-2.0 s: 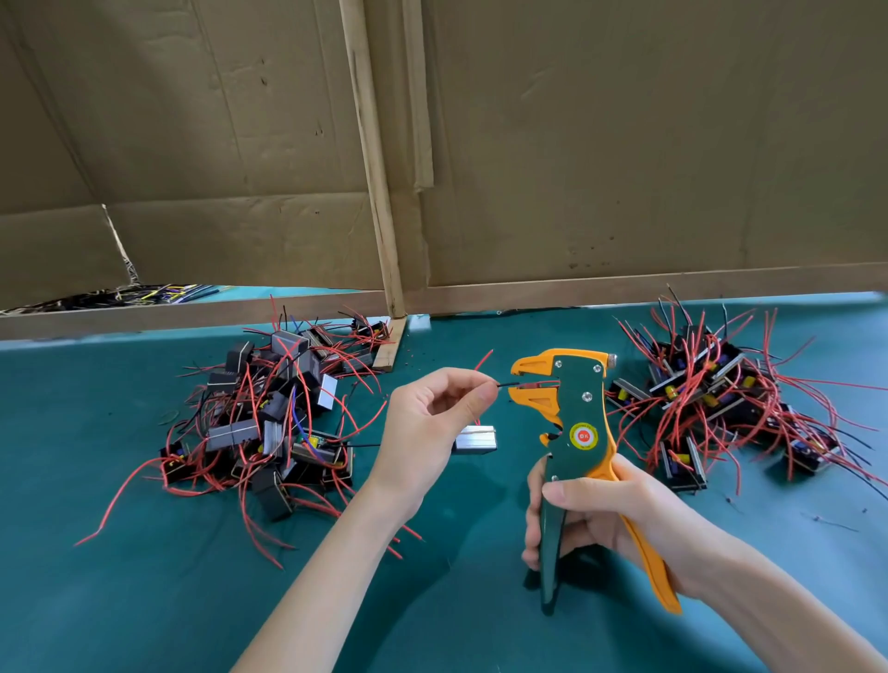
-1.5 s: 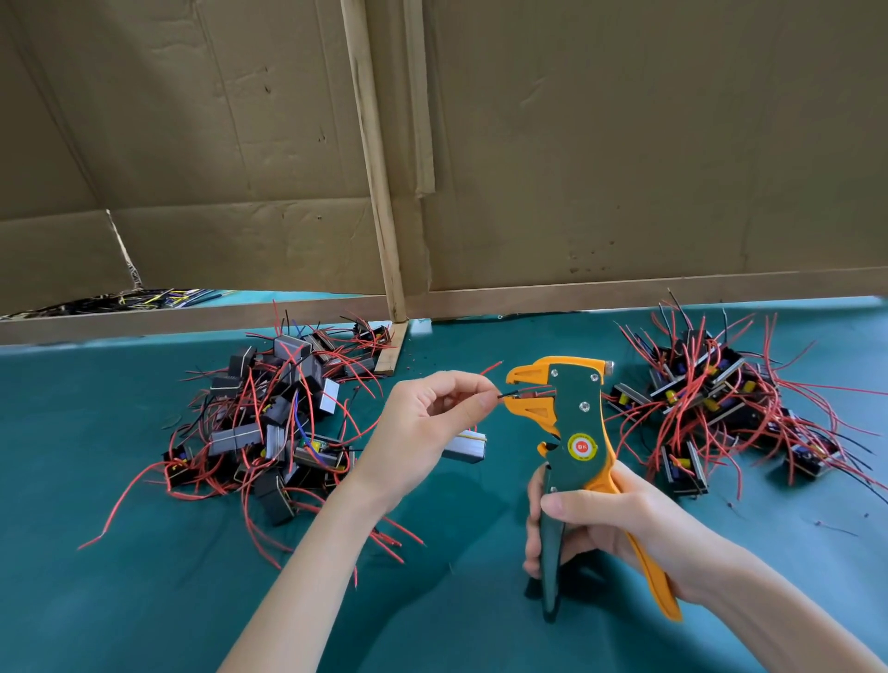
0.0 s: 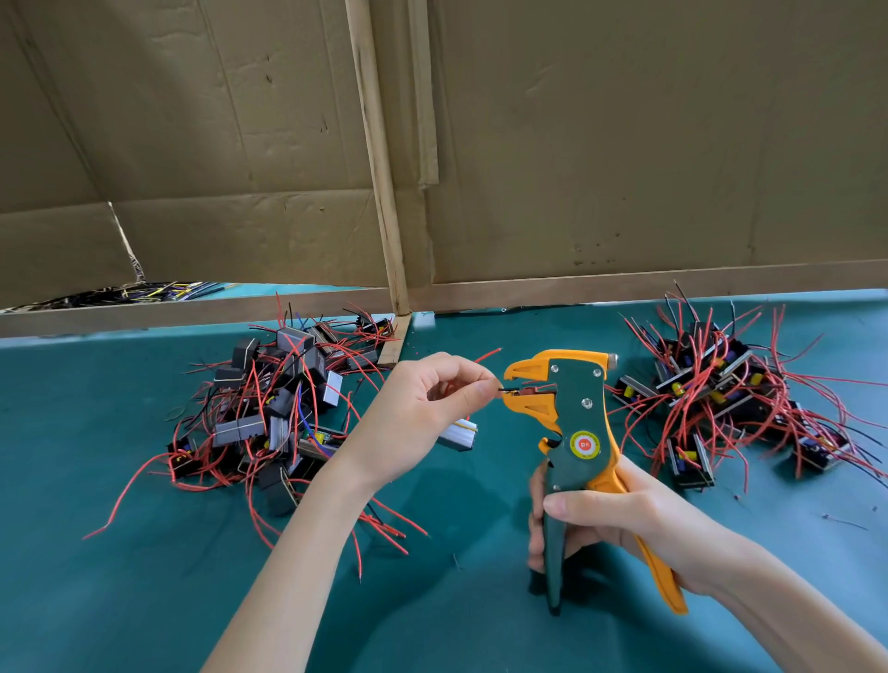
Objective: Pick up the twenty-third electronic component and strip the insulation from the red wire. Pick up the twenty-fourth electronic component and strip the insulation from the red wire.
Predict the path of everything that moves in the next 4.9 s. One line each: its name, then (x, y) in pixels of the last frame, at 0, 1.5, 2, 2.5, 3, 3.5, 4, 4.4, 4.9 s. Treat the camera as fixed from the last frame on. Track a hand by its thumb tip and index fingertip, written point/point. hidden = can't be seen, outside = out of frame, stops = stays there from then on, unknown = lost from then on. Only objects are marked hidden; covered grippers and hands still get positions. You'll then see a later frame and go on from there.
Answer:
orange and green wire stripper: (584, 445) (585, 421) (590, 438) (595, 454) (589, 418) (583, 413) (584, 418) stops
black component with red and black wires: (458, 434) (495, 372) (624, 366) (762, 359) stops
tangled heap of grey and black wired components: (275, 415) (275, 415) (275, 415) (275, 415) (275, 415) (287, 415) (289, 428) stops
left hand: (500, 385)/(509, 392) (496, 313)/(510, 317) unknown
right hand: (537, 508)/(534, 508) (542, 482)/(524, 493) unknown

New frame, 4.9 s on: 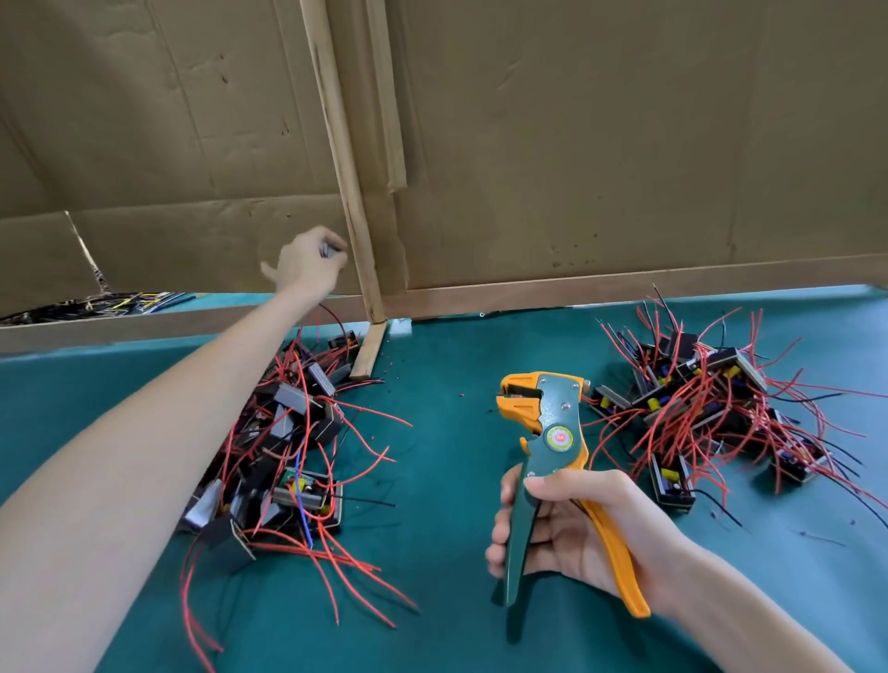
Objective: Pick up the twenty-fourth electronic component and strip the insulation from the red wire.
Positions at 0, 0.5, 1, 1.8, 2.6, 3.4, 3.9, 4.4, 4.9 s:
orange and green wire stripper: (558, 440) (589, 425) (583, 428) (565, 443) (561, 454) (558, 473) (556, 481) (553, 454) (586, 429)
black component with red and black wires: (327, 250) (448, 433) (464, 475) (465, 475) (432, 473) (410, 472) (398, 470) (418, 474) hidden
left hand: (340, 252)/(345, 244) (445, 447)/(463, 375) (489, 457)/(463, 415) (465, 438)/(466, 420) (465, 410)/(471, 417) (466, 422)/(469, 433) (461, 431)/(462, 437) (453, 419)/(444, 418) (464, 449)/(488, 438)
right hand: (519, 502)/(498, 510) (542, 475)/(521, 482) (543, 480)/(517, 489) (532, 507)/(510, 524) (530, 527)/(509, 535) (515, 545)/(507, 550) (502, 549)/(507, 550) (493, 522)/(519, 557) (533, 483)/(515, 492)

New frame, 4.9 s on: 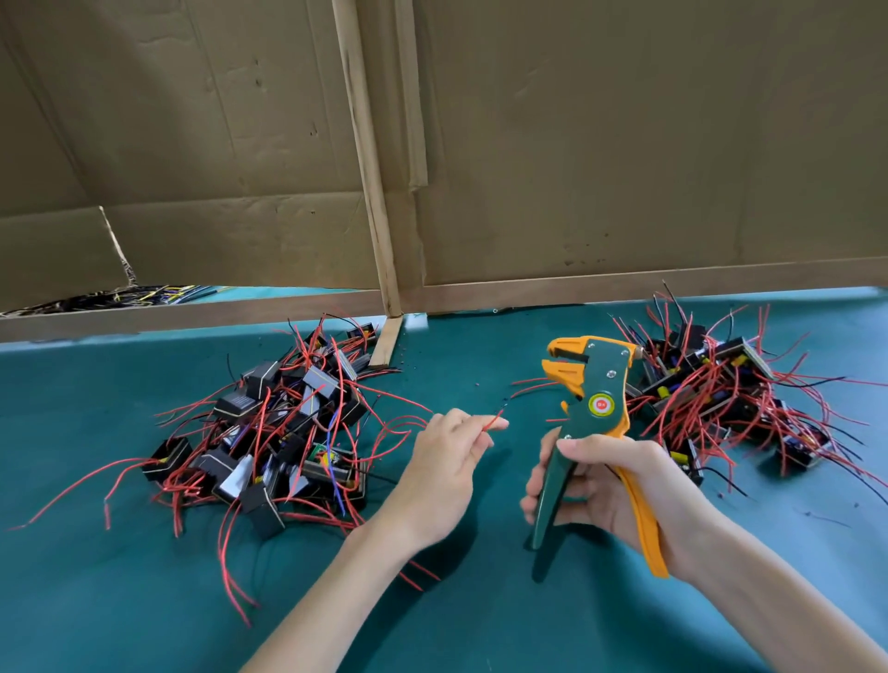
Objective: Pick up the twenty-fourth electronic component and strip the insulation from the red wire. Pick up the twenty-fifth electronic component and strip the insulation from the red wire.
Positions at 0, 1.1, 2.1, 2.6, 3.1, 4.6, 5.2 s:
orange and green wire stripper: (601, 407) (574, 437) (574, 443) (569, 449) (565, 438) (585, 414) (604, 403)
black component with red and black wires: hidden (447, 450) (439, 446) (429, 444) (433, 448) (669, 362) (669, 362)
left hand: (482, 429)/(505, 421) (486, 392)/(495, 393) (486, 391)/(497, 396) (477, 389)/(489, 395) (464, 385)/(478, 391) (525, 341)/(546, 272) (374, 356)/(378, 359)
right hand: (549, 457)/(533, 466) (535, 505)/(526, 509) (529, 508)/(526, 512) (516, 511)/(528, 521) (506, 502)/(501, 501) (547, 466)/(520, 472) (559, 445)/(536, 448)

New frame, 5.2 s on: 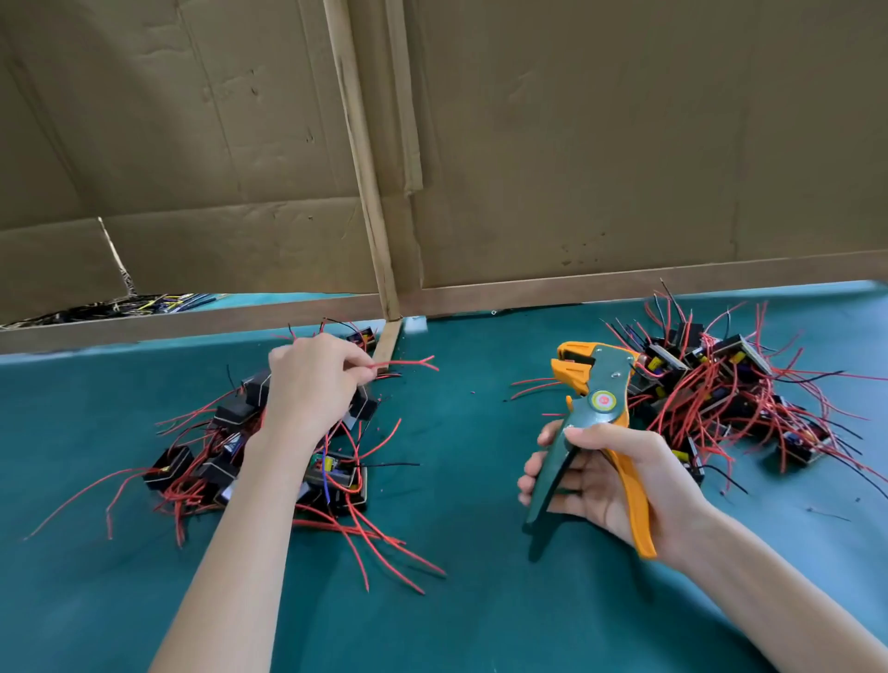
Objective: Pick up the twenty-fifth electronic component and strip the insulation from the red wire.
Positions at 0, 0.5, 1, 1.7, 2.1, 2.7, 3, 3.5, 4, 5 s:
orange and green wire stripper: (602, 402) (619, 397) (621, 396) (619, 398) (616, 398) (597, 404) (589, 410) (581, 422) (579, 434) (571, 447)
black component with long red wires: (359, 404) (429, 387) (476, 384) (464, 448) (447, 472) (449, 465) (445, 458) (450, 449) (454, 456) (428, 450)
left hand: (373, 360)/(377, 363) (435, 320)/(440, 322) (437, 373)/(445, 374) (504, 463)/(491, 444) (465, 446)/(475, 437) (465, 423)/(463, 418) (459, 402)/(456, 403) (478, 384)/(485, 381) (487, 383)/(494, 383) (482, 391)/(486, 402)
right hand: (559, 445)/(536, 449) (574, 434)/(549, 438) (576, 433)/(551, 436) (576, 434)/(551, 439) (575, 437)/(550, 441) (559, 451)/(533, 459) (551, 468)/(527, 475) (548, 485)/(526, 488) (538, 494)/(521, 495) (521, 503)/(522, 504)

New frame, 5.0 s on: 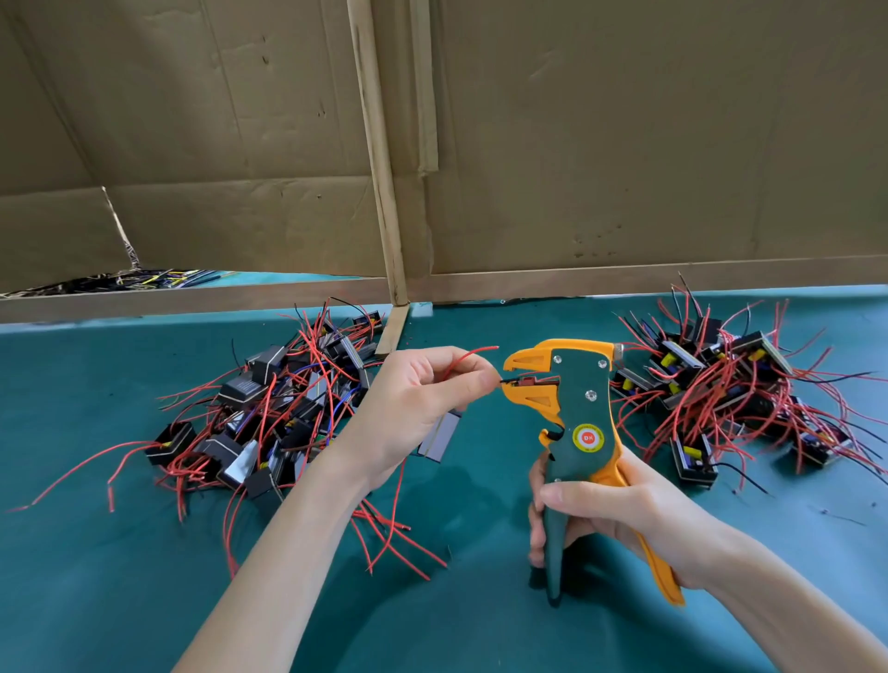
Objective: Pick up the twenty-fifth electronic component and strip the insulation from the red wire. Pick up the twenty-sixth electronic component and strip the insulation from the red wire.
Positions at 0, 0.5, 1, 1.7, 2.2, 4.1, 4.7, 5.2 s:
orange and green wire stripper: (587, 438) (586, 439) (593, 433) (578, 442) (577, 446) (601, 408) (602, 408) (615, 403)
black component with long red wires: (438, 436) (436, 439) (450, 440) (455, 439) (453, 439) (676, 370) stops
left hand: (496, 378)/(501, 389) (499, 377)/(502, 393) (499, 363)/(472, 369) (496, 367)/(495, 376) (495, 371)/(491, 383) (519, 369)/(518, 309) (385, 394)/(377, 375) (500, 446)/(493, 412)
right hand: (534, 493)/(533, 494) (534, 495)/(535, 497) (530, 479)/(556, 518) (515, 495)/(514, 499) (517, 495)/(518, 500) (554, 467)/(528, 464) (559, 457)/(539, 464) (569, 442)/(547, 451)

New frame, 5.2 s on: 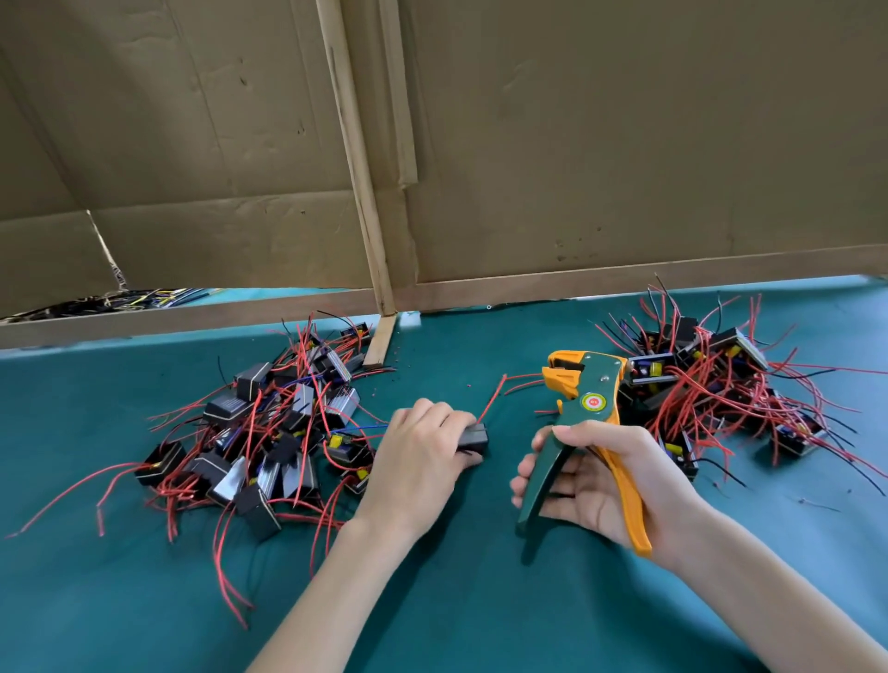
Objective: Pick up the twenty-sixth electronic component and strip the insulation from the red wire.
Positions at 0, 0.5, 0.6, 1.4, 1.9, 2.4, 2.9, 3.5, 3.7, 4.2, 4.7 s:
orange and green wire stripper: (592, 404) (589, 404) (590, 404) (571, 412) (558, 429) (560, 434) (557, 442) (553, 445) (551, 446) (553, 436) (550, 445)
black component with red and black wires: (470, 438) (460, 441) (459, 441) (459, 434) (452, 443) (445, 437) (435, 431) (430, 431) stops
left hand: (487, 451)/(478, 418) (460, 444)/(460, 443) (463, 437)/(460, 436) (458, 392)/(469, 387) (473, 383)/(475, 384) (478, 384)/(483, 394) (479, 389)/(479, 395) (475, 387)/(479, 397) (473, 388)/(475, 398) stops
right hand: (549, 444)/(529, 454) (546, 446)/(526, 456) (545, 449)/(526, 457) (527, 470)/(506, 477) (518, 493)/(501, 500) (517, 502)/(502, 502) (507, 507)/(503, 507) (499, 493)/(511, 515) (498, 492)/(513, 513) (493, 493)/(522, 519) (501, 511)/(506, 514)

